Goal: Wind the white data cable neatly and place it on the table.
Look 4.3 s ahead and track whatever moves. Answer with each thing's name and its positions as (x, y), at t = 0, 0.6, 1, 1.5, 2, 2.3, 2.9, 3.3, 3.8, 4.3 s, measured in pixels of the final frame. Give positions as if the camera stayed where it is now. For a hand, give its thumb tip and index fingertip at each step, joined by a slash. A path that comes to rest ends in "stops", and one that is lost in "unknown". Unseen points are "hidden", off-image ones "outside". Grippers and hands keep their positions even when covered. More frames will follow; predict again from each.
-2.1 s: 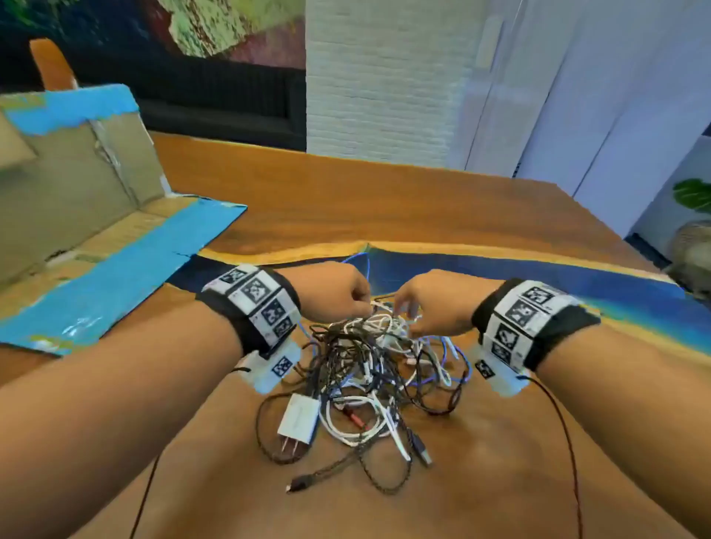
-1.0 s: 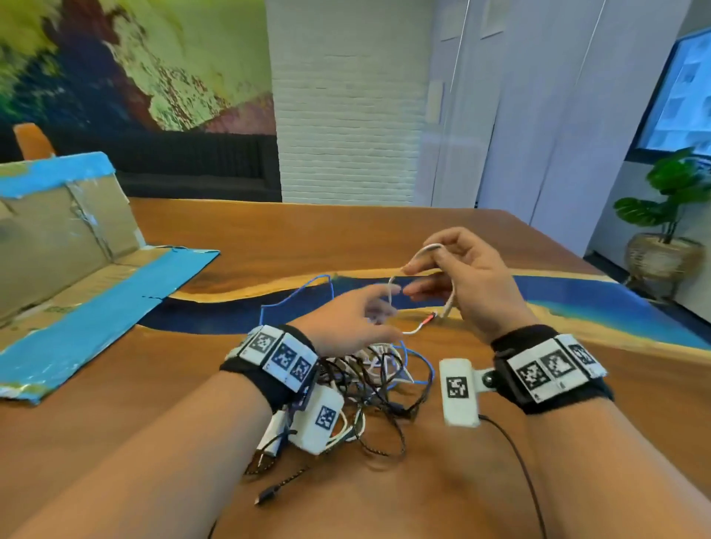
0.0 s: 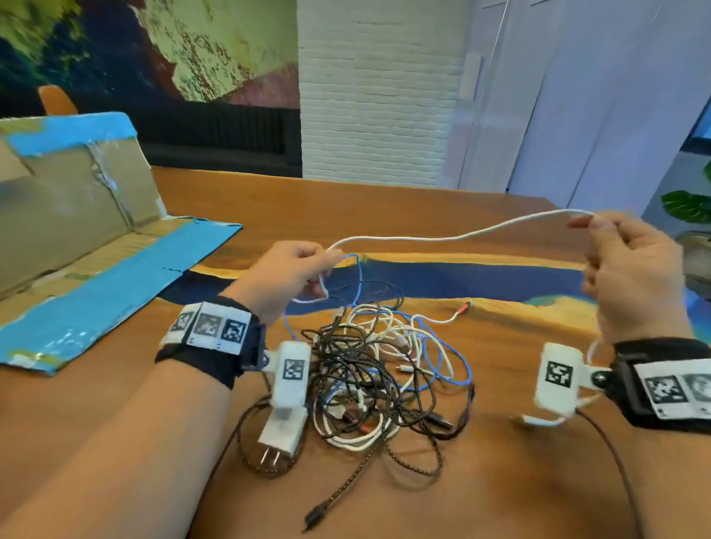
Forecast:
white data cable: (467, 235) (402, 281) (390, 276) (369, 299) (408, 315) (395, 293) (405, 322) (382, 278) (409, 327) (384, 289)
left hand: (340, 252)/(321, 279) (389, 264)/(359, 302) (346, 245)/(379, 240) (352, 244)/(373, 224) (406, 298)/(415, 340) (400, 289)/(435, 296) (404, 308)/(421, 339) (371, 260)/(405, 253) (422, 301)/(430, 358) (374, 260)/(398, 249)
right hand: (606, 212)/(573, 224) (416, 277)/(402, 283) (430, 320)/(410, 320) (412, 368)/(367, 357) (441, 304)/(421, 302) (433, 301)/(414, 289) (421, 307)/(426, 313) (409, 321)/(392, 319) (425, 313)/(444, 326) (405, 330)/(385, 333)

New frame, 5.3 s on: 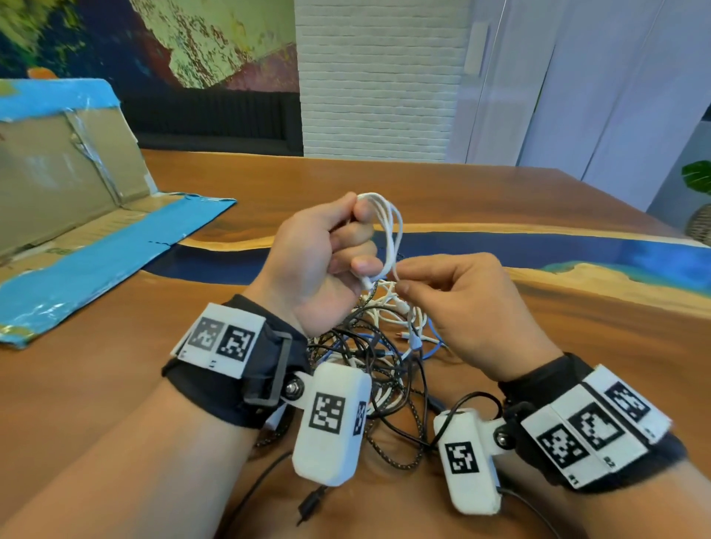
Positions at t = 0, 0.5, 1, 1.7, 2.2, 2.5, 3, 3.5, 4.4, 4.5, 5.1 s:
white data cable: (383, 236) (413, 253) (410, 252) (398, 247) (374, 233) (399, 235) (405, 236) (421, 241) (409, 248) (417, 249) (410, 217)
left hand: (352, 195)/(366, 212) (390, 224)/(400, 256) (393, 232)/(400, 261) (372, 221)/(383, 246) (340, 198)/(350, 220) (362, 199)/(378, 220) (367, 201)/(388, 223) (398, 213)/(417, 244) (381, 222)/(397, 246) (385, 223)/(402, 247) (374, 202)/(398, 220)
right hand: (399, 282)/(389, 274) (414, 267)/(392, 267) (410, 265)/(402, 243) (432, 256)/(431, 244) (445, 254)/(430, 245) (429, 268)/(426, 267) (409, 262)/(397, 263) (428, 252)/(414, 266) (440, 256)/(433, 240) (446, 255)/(439, 239) (430, 254)/(428, 252)

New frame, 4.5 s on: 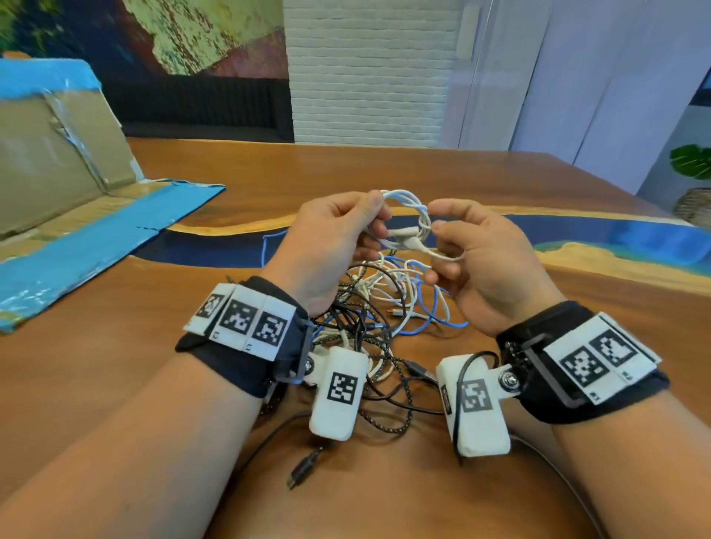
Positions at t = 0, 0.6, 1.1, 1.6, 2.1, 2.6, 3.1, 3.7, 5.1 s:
white data cable: (405, 222) (400, 181) (407, 192) (401, 206) (412, 205) (424, 222) (415, 206) (422, 205) hidden
left hand: (373, 196)/(390, 220) (362, 174)/(385, 192) (385, 193)/(403, 215) (385, 204)/(391, 213) (392, 215)/(399, 227) (402, 233)/(405, 251) (386, 223)/(395, 216) (397, 211)/(426, 200) unknown
right hand: (435, 229)/(428, 213) (419, 228)/(416, 226) (425, 211)/(416, 208) (407, 229)/(410, 203) (420, 228)/(424, 209) (438, 207)/(425, 205) (442, 201)/(425, 190) (443, 201)/(431, 205) unknown

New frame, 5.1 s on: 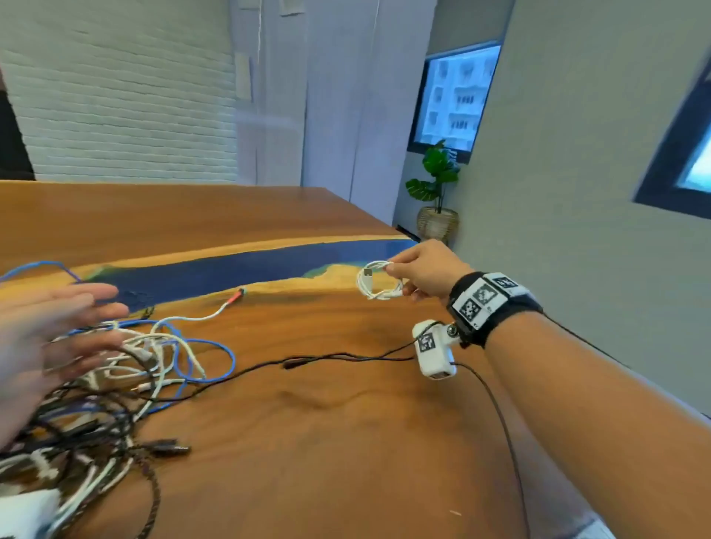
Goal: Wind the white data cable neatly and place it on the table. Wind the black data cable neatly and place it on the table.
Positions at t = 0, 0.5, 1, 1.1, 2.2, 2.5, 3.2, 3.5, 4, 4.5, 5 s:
black data cable: hidden hidden hidden (262, 406) (55, 400) (68, 367) outside (29, 300) (74, 245) (34, 259) outside

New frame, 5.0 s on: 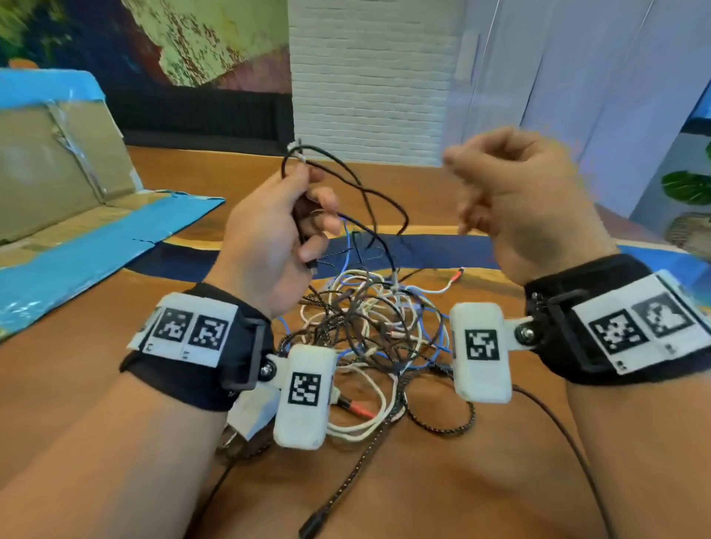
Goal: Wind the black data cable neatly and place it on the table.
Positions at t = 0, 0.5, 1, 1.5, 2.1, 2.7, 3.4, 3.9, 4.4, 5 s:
black data cable: (350, 200) (365, 186) (398, 200) (410, 211) (399, 224) (405, 242) (396, 226) (368, 251) (390, 249) (396, 293)
left hand: (299, 170)/(317, 182) (298, 172)/(326, 179) (426, 235)/(410, 232) (392, 235)/(396, 249) (375, 200)/(371, 243) (328, 195)/(360, 218) (372, 215)/(370, 254) (362, 211)/(387, 187) (381, 211)/(418, 224) (402, 239)/(424, 297)
right hand: (443, 156)/(461, 159) (403, 192)/(388, 221) (410, 181)/(406, 202) (429, 161)/(423, 188) (432, 197)/(418, 171) (526, 162)/(516, 151) (425, 214)/(415, 224) (371, 288)/(377, 326) (430, 255)/(408, 243) (435, 249)/(440, 274)

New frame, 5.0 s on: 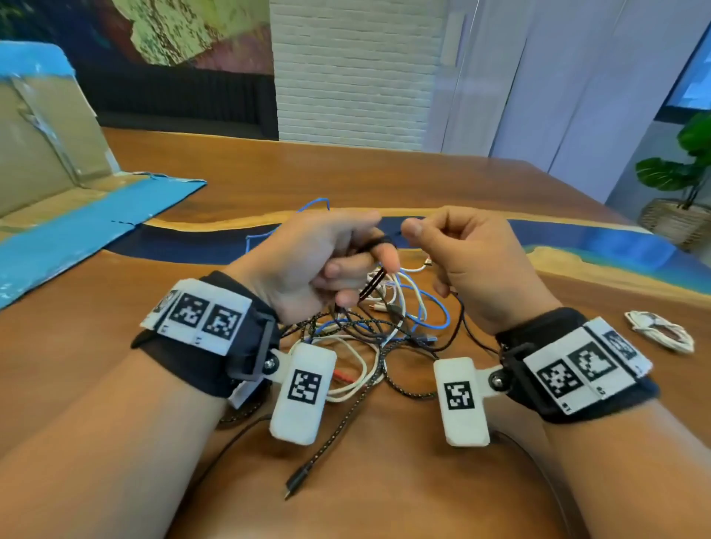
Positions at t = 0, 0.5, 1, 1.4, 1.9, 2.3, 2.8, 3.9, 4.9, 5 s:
black data cable: (374, 264) (353, 232) (359, 202) (354, 227) (374, 251) (355, 223) (371, 258) (326, 197) (387, 257) (383, 258)
left hand: (379, 213)/(399, 266) (360, 210)/(372, 198) (340, 170)/(387, 163) (370, 211)/(383, 202) (377, 191)/(361, 240) (337, 178)/(360, 183) (385, 220)/(386, 274) (305, 157)/(333, 153) (390, 197)/(388, 250) (384, 196)/(385, 250)
right hand: (411, 223)/(416, 247) (363, 282)/(381, 307) (410, 241)/(389, 230) (364, 276)/(370, 293) (430, 215)/(437, 219) (360, 289)/(366, 313) (396, 252)/(394, 226) (366, 271)/(343, 279) (392, 240)/(384, 241) (393, 242)/(379, 242)

